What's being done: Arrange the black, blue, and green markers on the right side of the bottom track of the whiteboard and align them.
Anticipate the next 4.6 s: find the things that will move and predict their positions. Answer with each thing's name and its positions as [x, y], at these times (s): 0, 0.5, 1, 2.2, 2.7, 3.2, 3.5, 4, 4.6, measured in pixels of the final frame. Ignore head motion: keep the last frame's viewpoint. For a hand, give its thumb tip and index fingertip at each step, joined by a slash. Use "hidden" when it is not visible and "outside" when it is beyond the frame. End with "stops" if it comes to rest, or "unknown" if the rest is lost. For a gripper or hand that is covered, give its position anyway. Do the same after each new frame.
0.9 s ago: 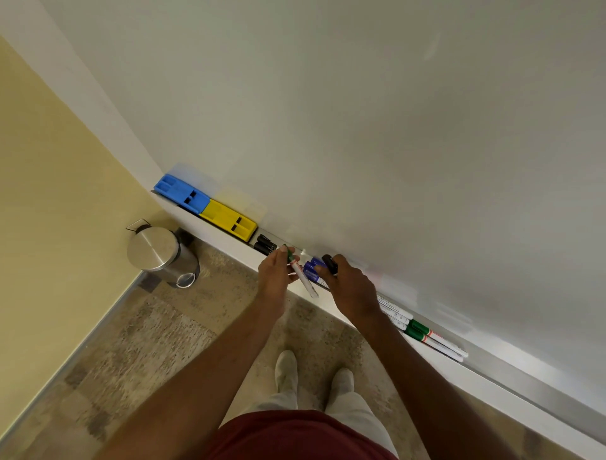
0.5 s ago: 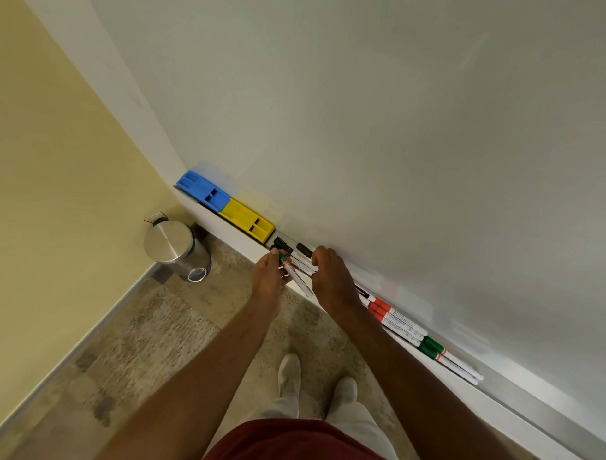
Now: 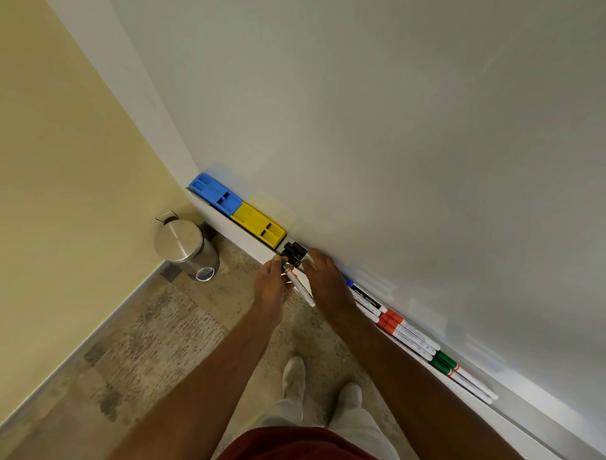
white marker with green cap: [298, 285] [306, 287] [407, 324] [466, 366] [470, 368] [461, 361] [457, 358] stops
left hand: [276, 260]/[290, 262] [285, 261]/[298, 263] [387, 305]/[390, 305] [424, 381]/[438, 355] [422, 389]/[435, 359] [414, 375]/[419, 344] [413, 375]/[418, 343] [415, 376]/[420, 342] [397, 378]/[403, 343]
right hand: [312, 294]/[310, 268] [332, 287]/[319, 268] [410, 330]/[406, 319] [480, 403]/[473, 370] [493, 413]/[489, 380] [487, 407]/[482, 374] [484, 404]/[479, 372] [482, 399]/[480, 372] [468, 400]/[476, 378]

